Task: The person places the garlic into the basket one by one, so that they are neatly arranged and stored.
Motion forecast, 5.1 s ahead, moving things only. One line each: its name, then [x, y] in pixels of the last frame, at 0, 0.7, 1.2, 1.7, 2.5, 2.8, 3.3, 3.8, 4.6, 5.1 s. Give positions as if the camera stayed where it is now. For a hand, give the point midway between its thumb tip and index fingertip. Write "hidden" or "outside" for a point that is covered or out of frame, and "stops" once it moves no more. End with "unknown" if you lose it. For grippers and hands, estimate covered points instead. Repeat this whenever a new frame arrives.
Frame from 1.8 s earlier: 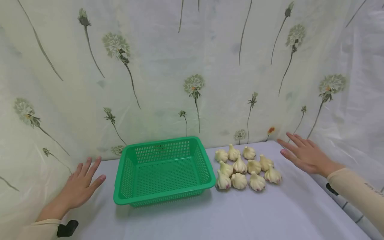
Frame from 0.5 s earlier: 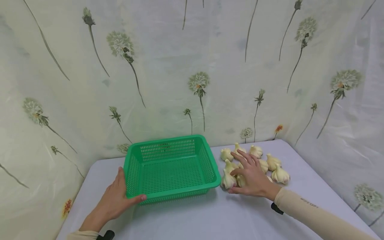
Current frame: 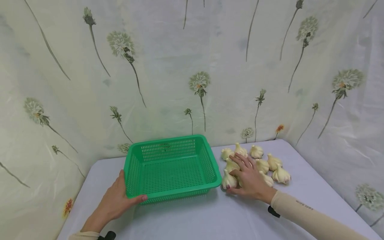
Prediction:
white garlic bulb: [229, 181] [228, 160] [217, 141] [189, 137] [160, 143] [154, 146] [147, 150] [142, 155] [143, 158] [144, 160]
right hand: [235, 180] [235, 160] [224, 141] [197, 137] [168, 143] [161, 146] [155, 149] [151, 153] [152, 156] [154, 159]

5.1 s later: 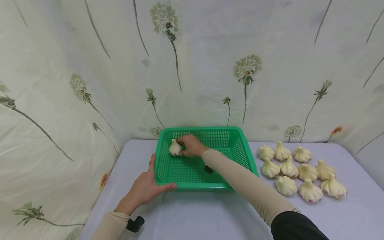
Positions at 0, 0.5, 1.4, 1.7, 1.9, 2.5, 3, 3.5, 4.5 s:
right hand: [184, 148] [184, 148] [211, 127] [238, 130] [262, 143] [289, 172] [296, 183] [295, 186] [290, 184]

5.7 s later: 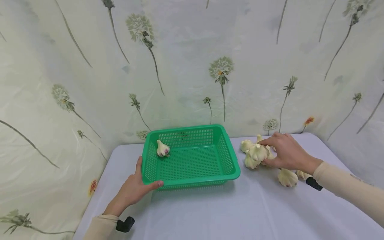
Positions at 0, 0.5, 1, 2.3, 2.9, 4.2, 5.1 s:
white garlic bulb: [259, 152] [246, 137] [227, 133] [188, 135] [179, 138] [176, 147] [175, 147]
right hand: [265, 152] [253, 138] [236, 134] [197, 136] [187, 140] [185, 148] [185, 152]

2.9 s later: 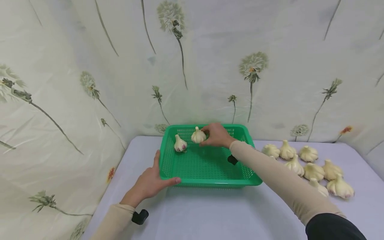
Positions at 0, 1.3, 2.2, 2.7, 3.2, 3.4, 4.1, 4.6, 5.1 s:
white garlic bulb: [199, 136] [194, 144] [194, 144] [194, 150] stops
right hand: [206, 139] [203, 146] [204, 151] [208, 142] [238, 132] [259, 129] [317, 160] [322, 185] [322, 194]

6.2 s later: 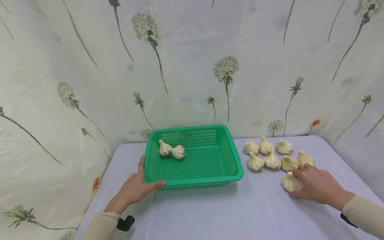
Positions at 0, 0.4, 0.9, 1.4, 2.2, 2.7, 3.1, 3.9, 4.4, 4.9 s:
white garlic bulb: [292, 183] [290, 181] [285, 174] [274, 155] [237, 133] [220, 127] [204, 130] [193, 140] [193, 147] [191, 147]
right hand: [295, 185] [294, 184] [288, 174] [277, 155] [242, 135] [226, 129] [211, 131] [200, 141] [199, 149] [197, 149]

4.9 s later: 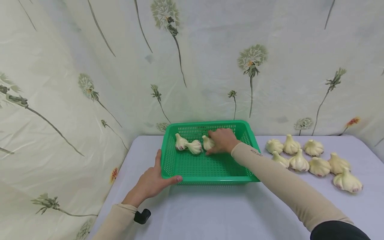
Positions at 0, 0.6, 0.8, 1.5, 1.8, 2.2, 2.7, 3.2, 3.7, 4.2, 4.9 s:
white garlic bulb: [347, 181] [347, 181] [347, 181] [347, 181] [347, 181] [347, 181] [347, 181] [352, 182] [351, 182] [333, 169] [287, 133]
right hand: [215, 146] [217, 145] [222, 143] [274, 135] [301, 144] [325, 159] [352, 177] [352, 181] [348, 181] [327, 167] [287, 134]

